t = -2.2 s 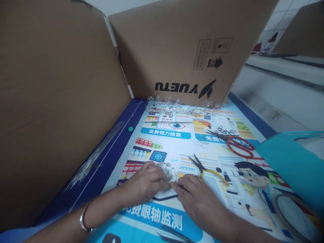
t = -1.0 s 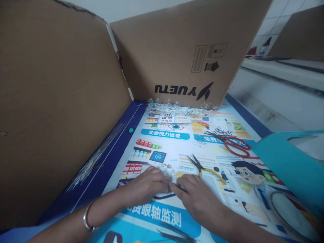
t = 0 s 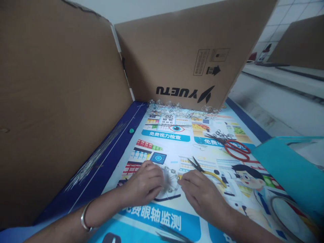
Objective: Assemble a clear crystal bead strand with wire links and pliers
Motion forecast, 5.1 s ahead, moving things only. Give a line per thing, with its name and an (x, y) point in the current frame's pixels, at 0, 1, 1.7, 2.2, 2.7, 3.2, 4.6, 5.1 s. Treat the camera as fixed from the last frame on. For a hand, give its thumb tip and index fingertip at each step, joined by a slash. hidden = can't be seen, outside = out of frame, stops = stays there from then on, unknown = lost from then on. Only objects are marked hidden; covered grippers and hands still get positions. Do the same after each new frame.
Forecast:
left hand: (162, 187)/(167, 187) (168, 190)/(174, 174) (168, 179)/(174, 171) (167, 179)/(174, 171) (168, 180)/(174, 170) (167, 179)/(176, 171) (163, 183)/(169, 167) (162, 194)/(168, 164)
right hand: (185, 186)/(177, 184) (184, 188)/(175, 186) (178, 186)/(183, 193) (182, 186)/(178, 186) (185, 179)/(177, 171) (183, 184)/(176, 178) (178, 185)/(167, 176) (177, 188)/(169, 168)

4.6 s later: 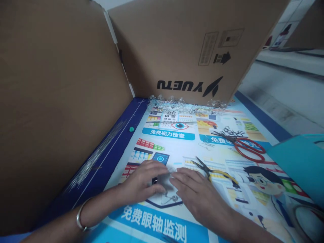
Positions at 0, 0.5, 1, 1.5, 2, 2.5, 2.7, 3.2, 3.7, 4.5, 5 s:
clear crystal bead ring with wire links: (168, 188) (168, 183) (170, 182) (170, 183) (171, 181) (170, 181) (170, 181) (171, 182) (168, 183) (171, 182) (174, 175)
left hand: (165, 189)/(171, 171) (164, 200)/(171, 166) (162, 191)/(170, 163) (158, 187)/(170, 164) (158, 188)/(167, 163) (160, 190)/(164, 171) (160, 192)/(161, 178) (160, 189)/(162, 186) (153, 197)/(160, 196) (161, 191)/(160, 196) (160, 182)/(164, 182)
right hand: (182, 190)/(169, 180) (182, 192)/(172, 170) (182, 195)/(173, 170) (179, 200)/(173, 168) (180, 203)/(175, 165) (183, 199)/(177, 171) (182, 199)/(177, 173) (182, 197)/(177, 176) (181, 196)/(178, 184) (183, 188)/(185, 194) (183, 183)/(186, 188)

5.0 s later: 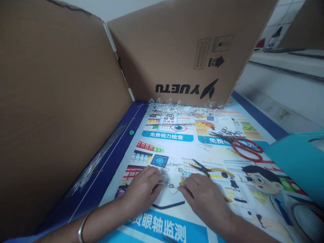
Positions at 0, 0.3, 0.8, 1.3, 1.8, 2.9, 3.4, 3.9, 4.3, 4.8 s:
left hand: (160, 184)/(164, 184) (161, 184)/(162, 186) (160, 185)/(161, 183) (159, 183)/(161, 181) (163, 179)/(164, 178) (154, 176)/(157, 179) (159, 180)/(164, 178) (167, 198)/(170, 194) (164, 195)/(165, 192) (163, 195)/(168, 188)
right hand: (182, 185)/(185, 190) (181, 185)/(186, 191) (181, 189)/(185, 194) (182, 190)/(187, 196) (183, 189)/(187, 195) (188, 186)/(192, 195) (190, 185)/(184, 185) (187, 187)/(181, 174) stops

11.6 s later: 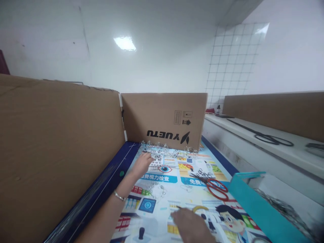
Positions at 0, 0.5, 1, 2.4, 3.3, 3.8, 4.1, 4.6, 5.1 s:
clear crystal bead strand: (165, 153) (170, 156) (173, 155) (170, 156) stops
left hand: (149, 162)/(154, 162) (155, 158)/(162, 159) (157, 152)/(164, 154) (156, 156)/(158, 158) (156, 158)/(159, 159) (156, 158)/(159, 158) (156, 158)/(159, 159) (155, 158)/(159, 158) (155, 155)/(159, 154)
right hand: (177, 224)/(171, 217) (188, 168)/(179, 163) (186, 160)/(183, 162) (184, 164)/(180, 165) (184, 164)/(180, 163) (185, 164)/(180, 163) (185, 164)/(181, 163) (185, 164)/(180, 163) (183, 161)/(179, 162)

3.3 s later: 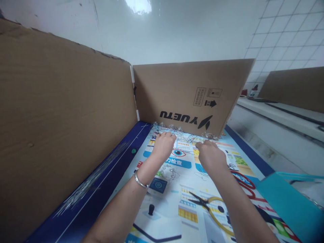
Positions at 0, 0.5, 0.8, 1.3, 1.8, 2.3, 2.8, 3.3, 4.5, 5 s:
left hand: (170, 140)/(173, 141) (170, 140)/(173, 141) (170, 140)/(173, 141) (169, 140)/(173, 141) (169, 136)/(173, 136) stops
right hand: (205, 151)/(198, 149) (206, 151)/(198, 149) (206, 151)/(199, 148) (206, 151)/(199, 149) (203, 147)/(197, 147) (203, 145)/(197, 145) (202, 146)/(196, 146) (202, 146)/(196, 146) (200, 143)/(195, 141) (193, 141)/(193, 142)

